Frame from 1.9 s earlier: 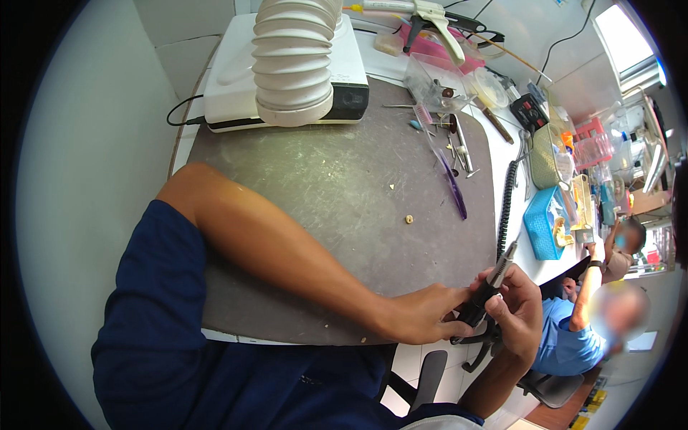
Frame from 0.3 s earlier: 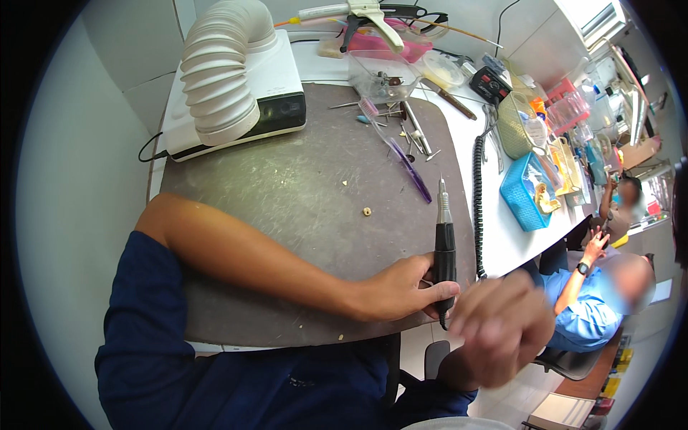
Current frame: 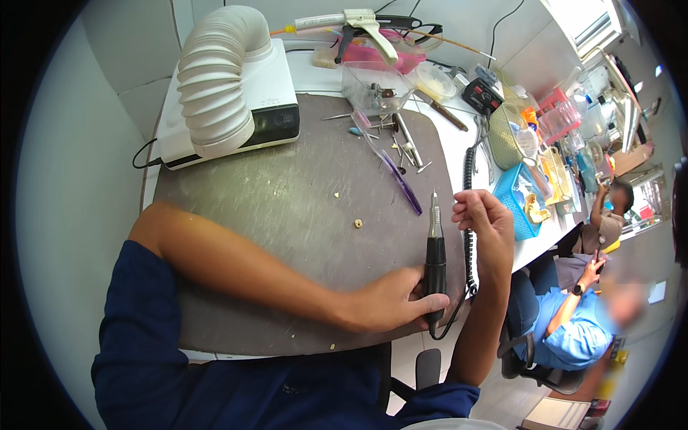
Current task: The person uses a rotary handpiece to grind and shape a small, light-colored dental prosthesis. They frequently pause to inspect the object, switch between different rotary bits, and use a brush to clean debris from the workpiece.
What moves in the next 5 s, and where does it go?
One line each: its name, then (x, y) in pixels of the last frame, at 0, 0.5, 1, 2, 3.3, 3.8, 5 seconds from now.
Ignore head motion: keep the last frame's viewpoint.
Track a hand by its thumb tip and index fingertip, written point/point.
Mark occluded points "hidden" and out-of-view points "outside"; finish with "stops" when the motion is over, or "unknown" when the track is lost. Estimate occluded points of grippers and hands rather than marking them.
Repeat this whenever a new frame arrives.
black rotary handpiece: (435, 263) (438, 265) (437, 273) (438, 277) (447, 281) stops
long thin metal bur: (433, 189) (440, 186) (413, 176) stops
clear plastic box of bits: (376, 89) (376, 89) (376, 89) (376, 89) (378, 90) (381, 101) (349, 92)
left hand: (448, 300)/(444, 297) (449, 306)/(442, 302) (447, 312)/(432, 309) (448, 313)/(430, 314) (446, 322)/(438, 315) (440, 333)/(439, 318) (436, 345)/(442, 327)
right hand: (470, 192)/(456, 198) (440, 162)/(438, 177) (433, 170)/(433, 167) (442, 172)/(443, 168) (416, 73)/(421, 79) (414, 89)/(414, 93) (385, 87)/(389, 83)

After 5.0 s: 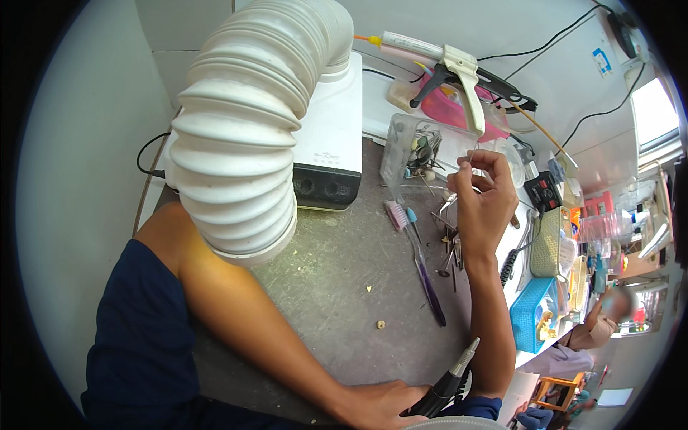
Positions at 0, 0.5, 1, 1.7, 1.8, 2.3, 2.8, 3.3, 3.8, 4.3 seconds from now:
clear plastic box of bits: (423, 156) (424, 146) (427, 148) (404, 126) (402, 127) (390, 129) (407, 136) stops
left hand: outside/(418, 422) outside/(414, 420) outside/(410, 418) outside/(415, 416) outside/(415, 415) outside/(416, 416) outside/(416, 415) outside/(416, 413) (418, 427)/(421, 407) (422, 426)/(430, 402)
right hand: (464, 165)/(470, 160) (463, 157)/(472, 148) (476, 147)/(481, 135) (434, 155)/(420, 151) (432, 155)/(419, 153) (430, 138)/(411, 137) (422, 141)/(411, 140) (415, 135)/(408, 135) (417, 138)/(407, 132) (443, 116)/(442, 111)

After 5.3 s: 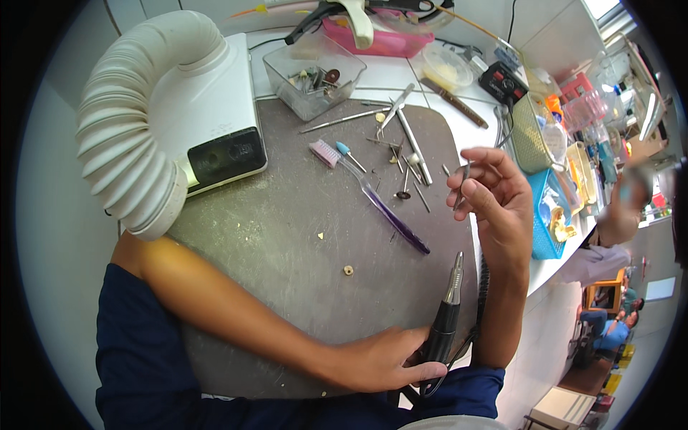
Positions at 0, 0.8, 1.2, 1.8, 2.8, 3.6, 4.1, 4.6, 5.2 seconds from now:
dark slender metal bur: (462, 185) (455, 217) (448, 223) (450, 234) (389, 348) (361, 310) stops
silver craft knife: (414, 145) (414, 145) (414, 145) (414, 145) (414, 145) (416, 149) (474, 234) (394, 360) (386, 356)
left hand: (444, 370)/(432, 361) (440, 366)/(434, 351) (439, 365)/(434, 351) (438, 366)/(435, 351) (375, 358)/(382, 345) (329, 328)/(350, 314) (326, 329)/(344, 312) (325, 333)/(345, 315) (330, 333)/(345, 318)
right hand: (463, 184)/(462, 155) (453, 204)/(454, 186) (446, 211)/(445, 198) (447, 213)/(451, 206) (401, 350)/(407, 343) (412, 125)/(414, 114) (474, 227)/(457, 200) (382, 352)/(385, 343) (381, 353)/(380, 345)

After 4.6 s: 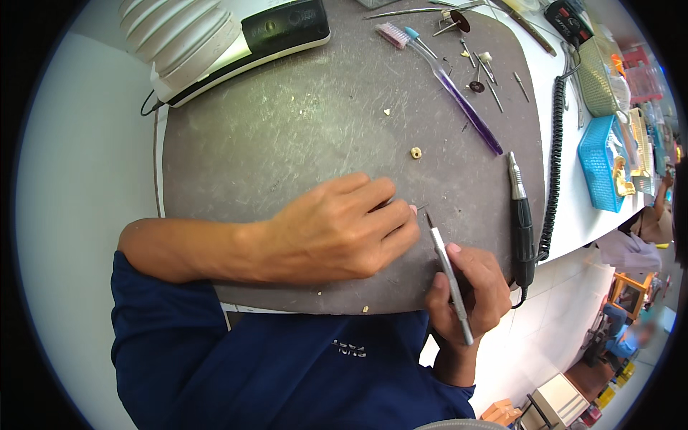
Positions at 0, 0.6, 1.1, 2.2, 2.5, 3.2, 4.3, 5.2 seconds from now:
black rotary handpiece: (521, 220) (521, 220) (521, 220) (521, 220) (521, 220) (521, 220) (519, 225) (529, 101)
dark slender metal bur: (419, 209) (419, 210) (420, 209) (418, 208) (417, 208) (415, 211) (401, 140) (433, 59)
silver craft knife: (450, 279) (440, 275) (436, 277) (441, 274) (436, 273) (437, 278) (509, 78) (509, 78)
left hand: (378, 235)/(405, 214) (384, 235)/(404, 218) (380, 238)/(406, 219) (368, 236)/(406, 211) (366, 235)/(406, 211) (368, 240)/(400, 217) (390, 165)/(406, 133) (424, 66)/(436, 64)
right hand: (439, 268)/(447, 253) (434, 272)/(438, 258) (432, 272)/(438, 258) (429, 271)/(435, 260) (429, 270)/(435, 259) (433, 272)/(436, 262) (526, 191)/(541, 175) (518, 102)/(521, 73)

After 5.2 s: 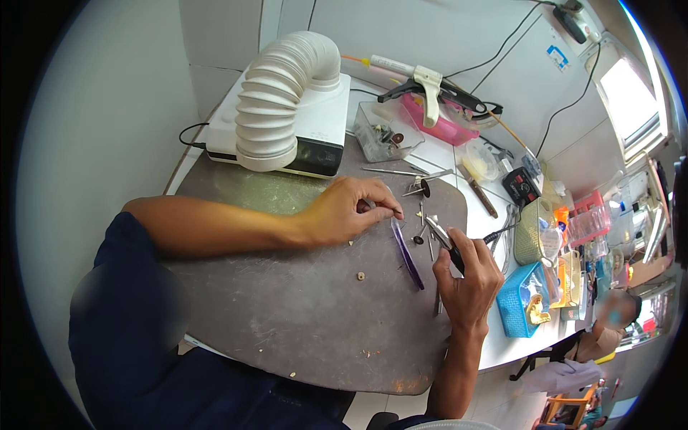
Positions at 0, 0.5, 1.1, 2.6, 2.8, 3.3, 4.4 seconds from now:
black rotary handpiece: (454, 253) (436, 252) (428, 255) (427, 249) (428, 252) (443, 241) (434, 356)
dark slender metal bur: (396, 213) (401, 218) (392, 226) (382, 217) (384, 220) (403, 208) (384, 348)
left hand: (388, 217)/(397, 217) (386, 220)/(400, 219) (380, 225)/(396, 223) (384, 226)/(404, 201) (385, 227)/(401, 204) (391, 229)/(406, 200) (433, 384)/(446, 364)
right hand: (446, 253)/(453, 233) (429, 257)/(435, 235) (424, 258)/(425, 238) (426, 256)/(427, 231) (423, 257)/(424, 232) (435, 249)/(441, 224) (429, 375)/(418, 345)

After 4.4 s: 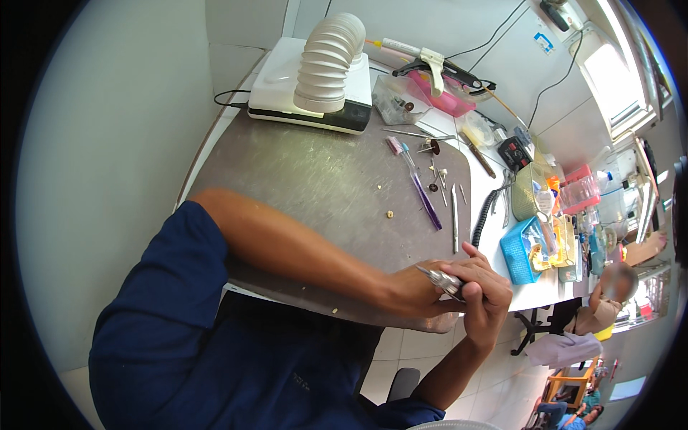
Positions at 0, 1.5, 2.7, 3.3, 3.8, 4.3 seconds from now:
black rotary handpiece: (457, 288) (485, 234) (444, 223) (446, 219) stops
dark slender metal bur: (420, 268) (430, 170) (407, 175) (400, 171) stops
small ivory dental crown: (389, 214) hidden (395, 162) stops
left hand: (459, 315)/(467, 297) (387, 232)/(392, 226) (394, 168)/(402, 168) (391, 166)/(397, 168) stops
right hand: (464, 283)/(447, 266) (454, 198)/(447, 182) (405, 195)/(418, 187) (406, 190)/(417, 185) stops

